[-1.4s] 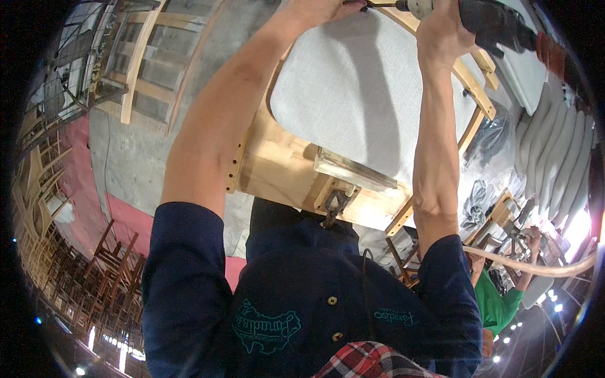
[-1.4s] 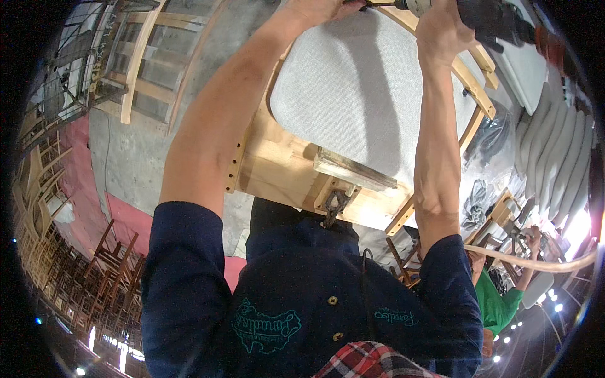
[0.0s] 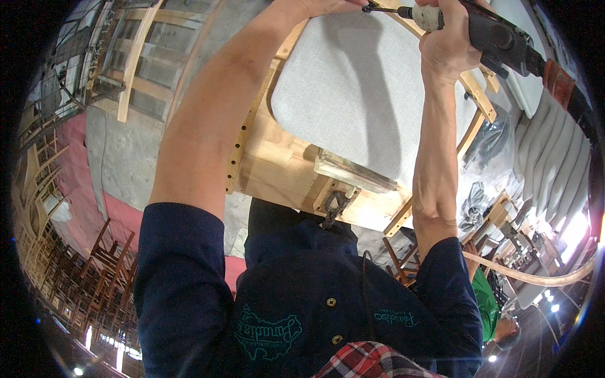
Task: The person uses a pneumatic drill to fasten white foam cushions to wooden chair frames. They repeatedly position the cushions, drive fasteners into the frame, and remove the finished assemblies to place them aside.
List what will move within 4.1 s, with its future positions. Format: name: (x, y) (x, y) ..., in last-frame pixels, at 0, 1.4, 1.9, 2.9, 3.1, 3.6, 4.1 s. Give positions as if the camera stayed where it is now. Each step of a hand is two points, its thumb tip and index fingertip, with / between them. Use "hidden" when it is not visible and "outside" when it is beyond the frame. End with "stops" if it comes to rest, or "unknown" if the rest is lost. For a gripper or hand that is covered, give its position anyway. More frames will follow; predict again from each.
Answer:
black pneumatic drill with air hose: (492, 39) (470, 9) outside stops
left hand: (362, 3)/outside (365, 1)/outside (364, 3)/outside (364, 1)/outside (362, 0)/outside (363, 1)/outside outside
right hand: (445, 1)/(433, 5) outside outside outside outside outside outside

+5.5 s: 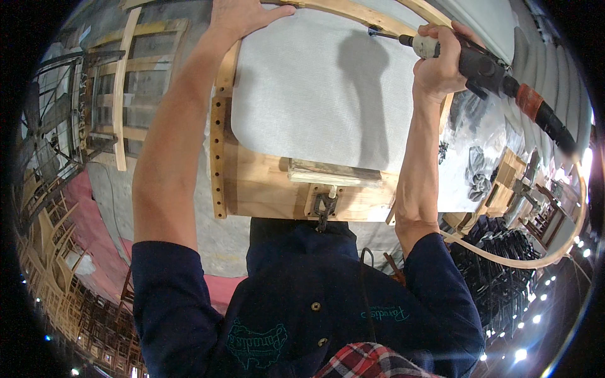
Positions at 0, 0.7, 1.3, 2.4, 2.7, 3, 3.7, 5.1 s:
black pneumatic drill with air hose: (477, 66) (464, 32) (466, 32) (512, 110) (513, 107) (511, 90) (494, 211) (475, 194)
left hand: (291, 11)/outside (289, 9)/outside (288, 10)/outside (284, 10)/outside (285, 10)/outside (285, 9)/outside (282, 6)/outside (278, 200)/(274, 184)
right hand: (437, 34)/(437, 29) (419, 14)/(427, 3) (422, 6)/outside (484, 76)/(482, 72) (484, 72)/(480, 69) (477, 61)/(469, 56) (481, 176)/(489, 176) (337, 205)/(335, 198)

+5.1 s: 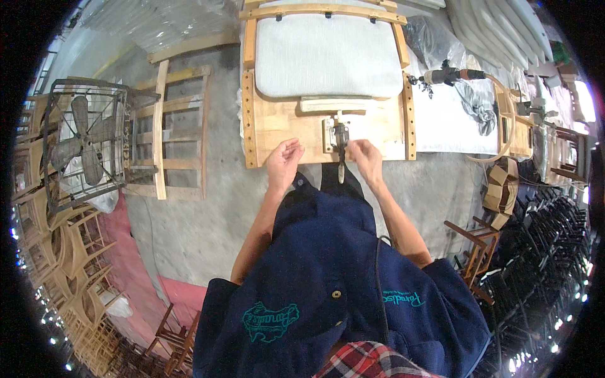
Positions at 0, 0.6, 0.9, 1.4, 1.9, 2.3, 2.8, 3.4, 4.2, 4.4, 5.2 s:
white cushion with black clips: (328, 51) (328, 51) (327, 48) (328, 73) (333, 102) (396, 118) (512, 233) (519, 257) (535, 220) (539, 205) (530, 161)
left hand: (301, 147)/(296, 139) (269, 74)/(263, 88) (268, 71)/(255, 84) (269, 103)/(256, 115) (258, 122)/(250, 126) (242, 145)/(231, 118) (454, 239)/(470, 174) (533, 224)/(532, 199) (553, 202)/(547, 186) (553, 188)/(548, 173) (509, 175)/(496, 175)
right hand: (351, 142)/(350, 144) (384, 72)/(400, 89) (384, 66)/(403, 81) (401, 100)/(412, 121) (412, 118)/(419, 129) (484, 193)/(475, 167) (490, 264)/(487, 230) (478, 304)/(480, 289) (507, 288)/(508, 269) (518, 256)/(513, 240) (511, 186)/(501, 187)

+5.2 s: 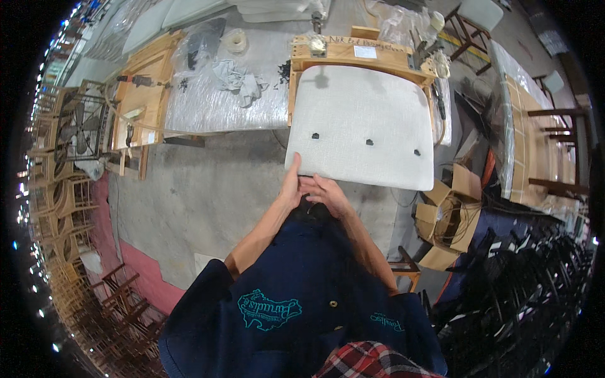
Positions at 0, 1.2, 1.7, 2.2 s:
white cushion with black clips: (361, 125) (368, 106) (368, 94) (368, 94)
left hand: (300, 155)/(311, 163) (295, 124)/(293, 131) (312, 106)/(301, 108) (337, 108)/(325, 103)
right hand: (318, 175)/(306, 179) (420, 131)/(430, 124) (415, 119)/(422, 113) (415, 118)/(419, 113)

